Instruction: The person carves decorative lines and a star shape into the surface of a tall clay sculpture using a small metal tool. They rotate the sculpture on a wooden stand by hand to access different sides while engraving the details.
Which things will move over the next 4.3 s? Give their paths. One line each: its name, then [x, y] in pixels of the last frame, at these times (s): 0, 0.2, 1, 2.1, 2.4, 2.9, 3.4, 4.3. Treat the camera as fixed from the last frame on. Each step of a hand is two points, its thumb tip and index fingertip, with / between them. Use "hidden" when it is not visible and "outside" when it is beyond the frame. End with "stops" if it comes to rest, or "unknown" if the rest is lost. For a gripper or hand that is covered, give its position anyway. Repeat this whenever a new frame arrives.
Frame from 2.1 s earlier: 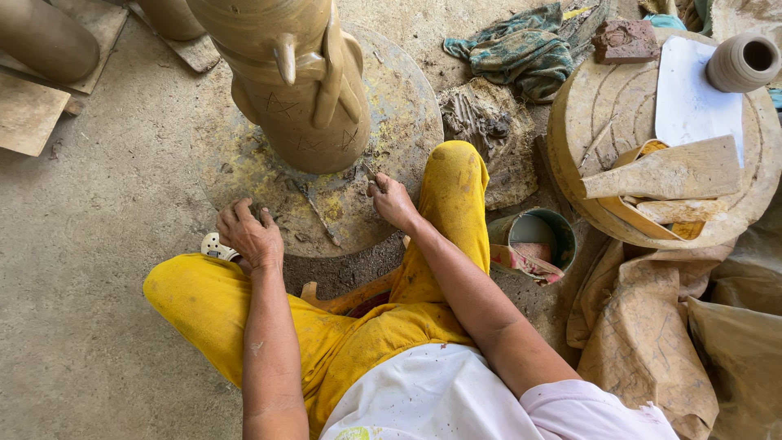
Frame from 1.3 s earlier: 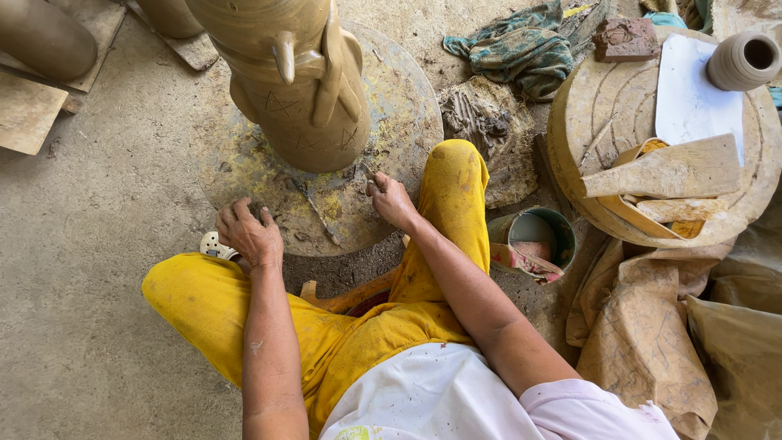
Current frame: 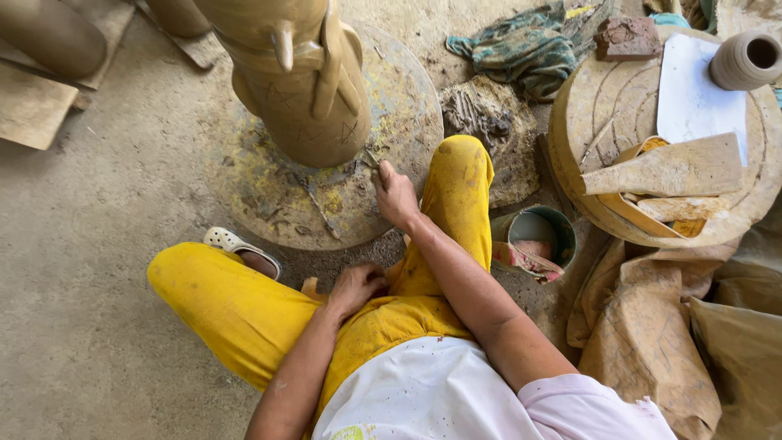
left hand: [382, 282]/[380, 276] [367, 268]/[359, 256] stops

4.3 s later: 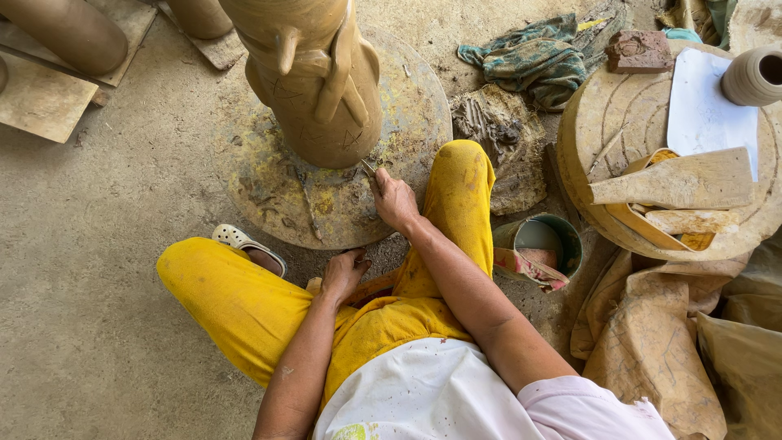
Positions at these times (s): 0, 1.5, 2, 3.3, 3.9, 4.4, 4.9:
small metal carving knife: [368, 167] [368, 168] [372, 162] [366, 142] stops
right hand: [372, 179]/[380, 184] [370, 179]/[379, 183] [377, 177]/[378, 176] [370, 143]/[382, 150] [372, 147]/[382, 155] stops

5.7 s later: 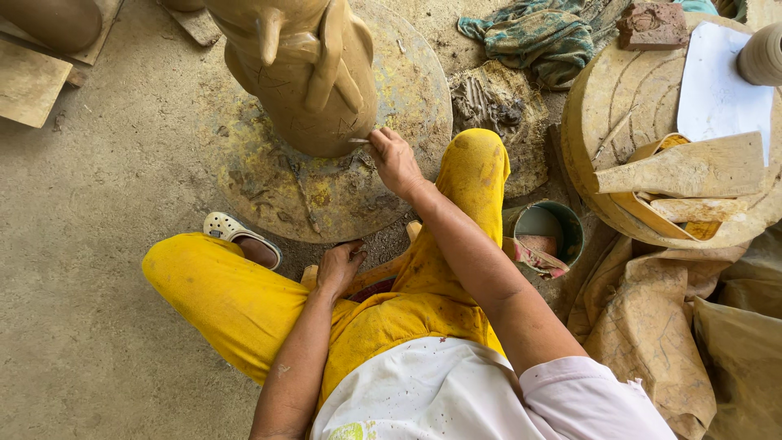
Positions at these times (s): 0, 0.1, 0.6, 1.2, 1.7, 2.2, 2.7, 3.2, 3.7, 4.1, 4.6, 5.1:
small metal carving knife: [360, 141] [361, 164] [353, 189] [365, 133] [357, 136] stops
right hand: [363, 148]/[372, 146] [366, 161]/[367, 136] [356, 179]/[356, 137] [385, 148]/[381, 145] [373, 155]/[373, 142] [370, 154]/[371, 139] [372, 152]/[371, 148] [372, 152]/[371, 147] [376, 151]/[374, 151] [378, 151]/[374, 152] [366, 152]/[367, 142] [365, 153]/[364, 140]

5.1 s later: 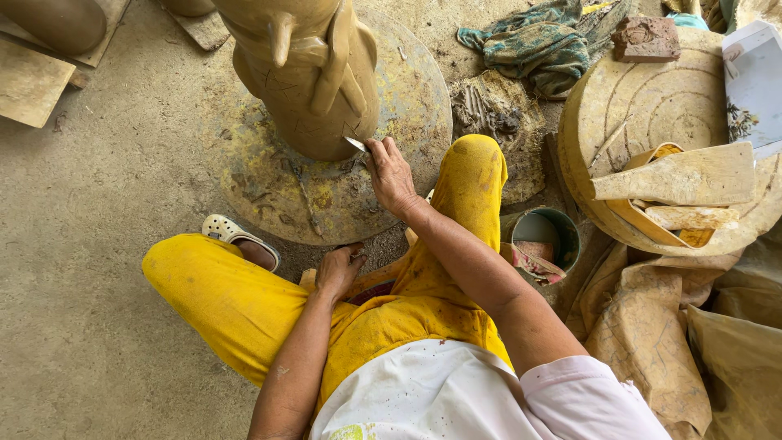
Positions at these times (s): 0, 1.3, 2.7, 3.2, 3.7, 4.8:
small metal carving knife: [357, 144] [361, 142] [370, 141] [372, 140] [365, 138] [362, 138]
right hand: [368, 156]/[366, 144] [370, 152]/[369, 142] [383, 152]/[383, 151] [381, 149]/[384, 147] [380, 147]/[381, 150] [378, 150]/[378, 153]

